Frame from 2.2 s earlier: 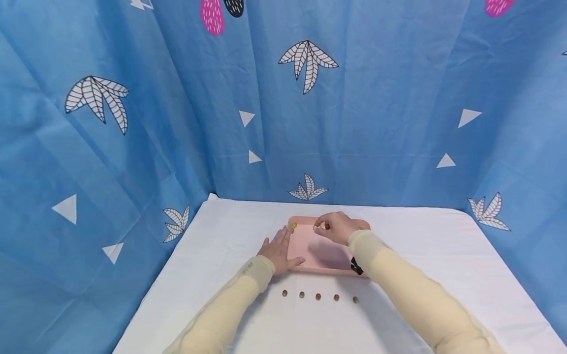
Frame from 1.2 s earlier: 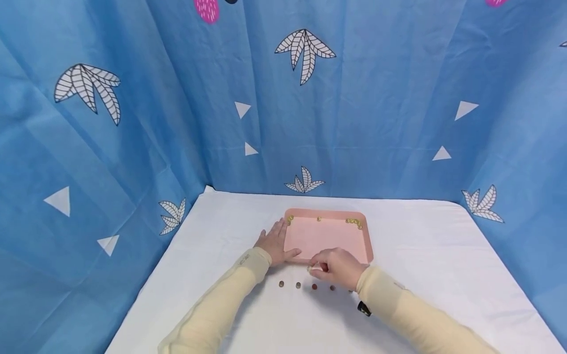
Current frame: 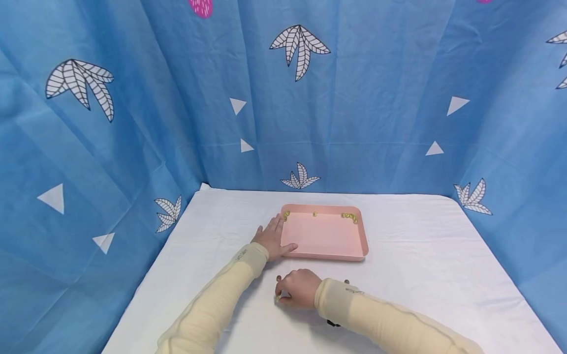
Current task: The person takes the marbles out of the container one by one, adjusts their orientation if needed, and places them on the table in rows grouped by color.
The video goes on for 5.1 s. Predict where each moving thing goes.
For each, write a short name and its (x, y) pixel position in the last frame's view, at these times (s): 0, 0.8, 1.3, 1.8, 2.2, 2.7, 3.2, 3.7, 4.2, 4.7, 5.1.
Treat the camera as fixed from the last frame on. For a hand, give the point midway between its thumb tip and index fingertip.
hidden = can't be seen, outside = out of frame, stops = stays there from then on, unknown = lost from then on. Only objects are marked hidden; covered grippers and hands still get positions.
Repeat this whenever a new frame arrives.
right hand: (274, 301) (273, 301) (272, 298) (281, 279) (297, 254) (311, 231) (314, 219) stops

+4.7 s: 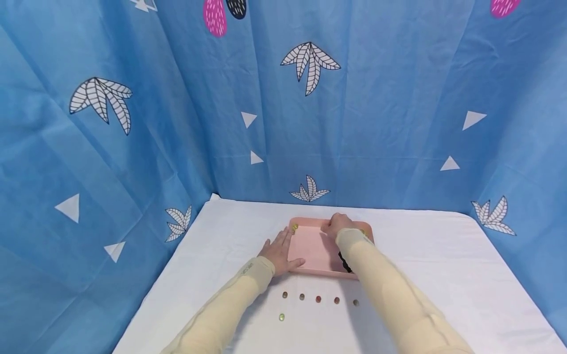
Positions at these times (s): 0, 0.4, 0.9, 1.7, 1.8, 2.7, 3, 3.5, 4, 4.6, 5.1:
light green glass marble: hidden hidden hidden hidden hidden (327, 227) (329, 226) (331, 233) (321, 257) (305, 293) (294, 312)
right hand: (325, 230) (323, 229) (322, 230) (324, 233) (325, 232) (323, 228) (325, 227) (327, 234) (317, 259) (300, 296) (290, 315)

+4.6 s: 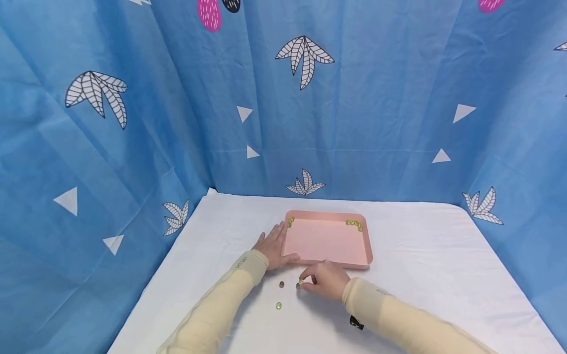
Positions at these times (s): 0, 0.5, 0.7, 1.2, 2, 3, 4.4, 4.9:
light green glass marble: (300, 282) (291, 301) (289, 305) (289, 308) stops
right hand: (296, 286) (286, 304) (285, 308) (285, 312) (285, 311) (289, 282) (295, 226) (294, 226)

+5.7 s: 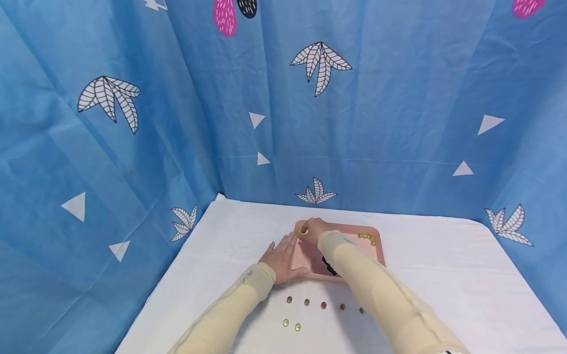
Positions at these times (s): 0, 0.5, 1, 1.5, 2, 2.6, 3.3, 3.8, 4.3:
light green glass marble: (299, 236) (299, 234) (300, 233) (302, 233) (304, 232) (311, 238) (320, 261) (316, 288) (311, 315)
right hand: (296, 236) (293, 235) (294, 237) (294, 239) (300, 235) (307, 240) (316, 264) (311, 291) (309, 315)

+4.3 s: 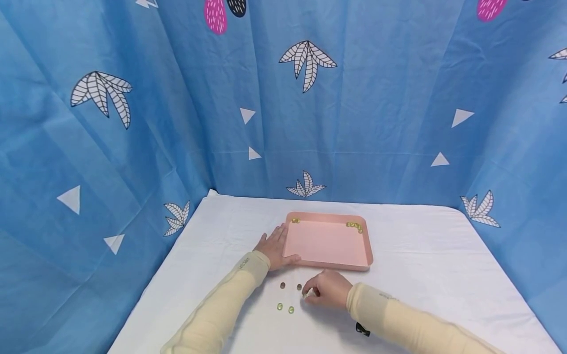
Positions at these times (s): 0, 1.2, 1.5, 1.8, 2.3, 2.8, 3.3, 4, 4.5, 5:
light green glass marble: (303, 297) (302, 312) stops
right hand: (301, 299) (298, 315) (297, 316) (299, 316) (301, 301) (303, 275) (303, 255) (309, 235) (306, 222) (299, 219)

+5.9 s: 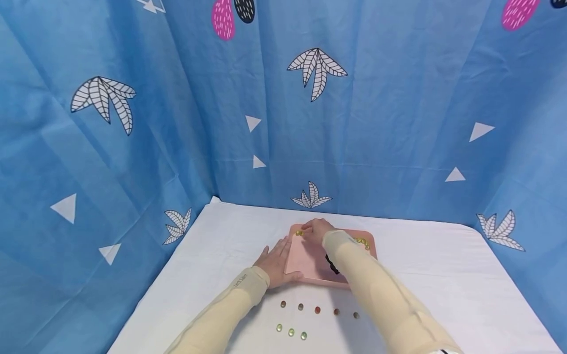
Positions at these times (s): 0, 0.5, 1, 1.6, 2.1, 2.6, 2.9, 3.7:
light green glass marble: (301, 233) (302, 234) (303, 236) (304, 236) (308, 235) (317, 234) (323, 239) (331, 260)
right hand: (299, 233) (298, 236) (298, 240) (299, 240) (304, 237) (313, 234) (318, 242) (327, 263)

